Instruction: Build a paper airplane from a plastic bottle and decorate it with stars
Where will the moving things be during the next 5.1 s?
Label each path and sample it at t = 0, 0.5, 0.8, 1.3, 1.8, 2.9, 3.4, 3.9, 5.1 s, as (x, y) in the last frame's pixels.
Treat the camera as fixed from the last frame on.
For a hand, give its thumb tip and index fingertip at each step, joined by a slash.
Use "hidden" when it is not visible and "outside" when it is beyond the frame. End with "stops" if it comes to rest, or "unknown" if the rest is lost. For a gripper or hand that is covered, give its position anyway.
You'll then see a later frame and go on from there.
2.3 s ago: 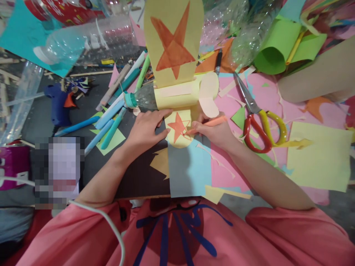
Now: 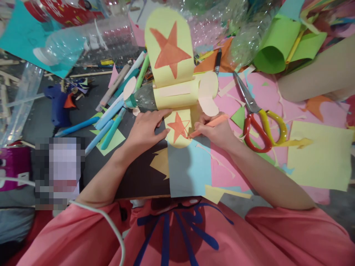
orange marker: (209, 126) (209, 124) (209, 127) (209, 124) (211, 124) (210, 126) (208, 119) (209, 118) (211, 118)
right hand: (194, 127)/(207, 134) (193, 122)/(201, 130) (196, 126)/(205, 135) (196, 123)/(204, 131) (199, 123)/(205, 132) (198, 125)/(205, 134) (188, 114)/(195, 121) (192, 114)/(202, 123) (197, 115)/(204, 122)

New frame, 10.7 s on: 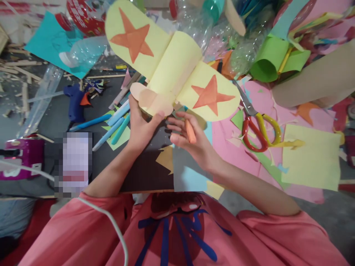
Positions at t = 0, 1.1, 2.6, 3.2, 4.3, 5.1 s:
bottle airplane with yellow star wings: (175, 68) (182, 105) stops
orange marker: (190, 131) (228, 96) (209, 115) (212, 112) (211, 113) (215, 110)
left hand: (162, 114)/(147, 92) (158, 110)/(152, 96) (158, 112)/(160, 100) stops
right hand: (164, 136)/(173, 118) (195, 93)/(199, 97) (183, 114)/(190, 122) (185, 111)/(192, 119) (184, 112)/(191, 120) (188, 110)/(197, 117)

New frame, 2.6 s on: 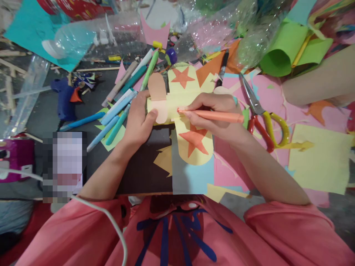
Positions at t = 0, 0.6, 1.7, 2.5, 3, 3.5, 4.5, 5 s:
orange marker: (212, 115) (216, 112) (215, 113) (219, 110) (222, 108) (221, 109) (238, 95) (230, 104)
right hand: (183, 113)/(191, 122) (185, 111)/(193, 120) (184, 112)/(192, 120) (189, 109)/(199, 118) (191, 109)/(204, 117) (187, 109)/(199, 118) (202, 91)/(209, 105) (194, 97)/(211, 112)

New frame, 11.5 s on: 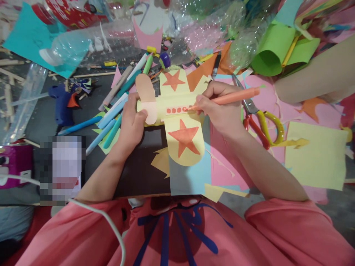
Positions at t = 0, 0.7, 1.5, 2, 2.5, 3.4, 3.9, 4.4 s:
orange marker: (225, 100) (222, 101) (226, 101) (229, 97) (232, 96) (231, 95) (230, 95) (236, 91)
right hand: (189, 96)/(206, 110) (188, 96)/(204, 109) (195, 97)/(210, 110) (197, 95)/(213, 105) (194, 94)/(212, 106) (197, 93)/(212, 104) (196, 94)/(212, 105) (202, 84)/(217, 101)

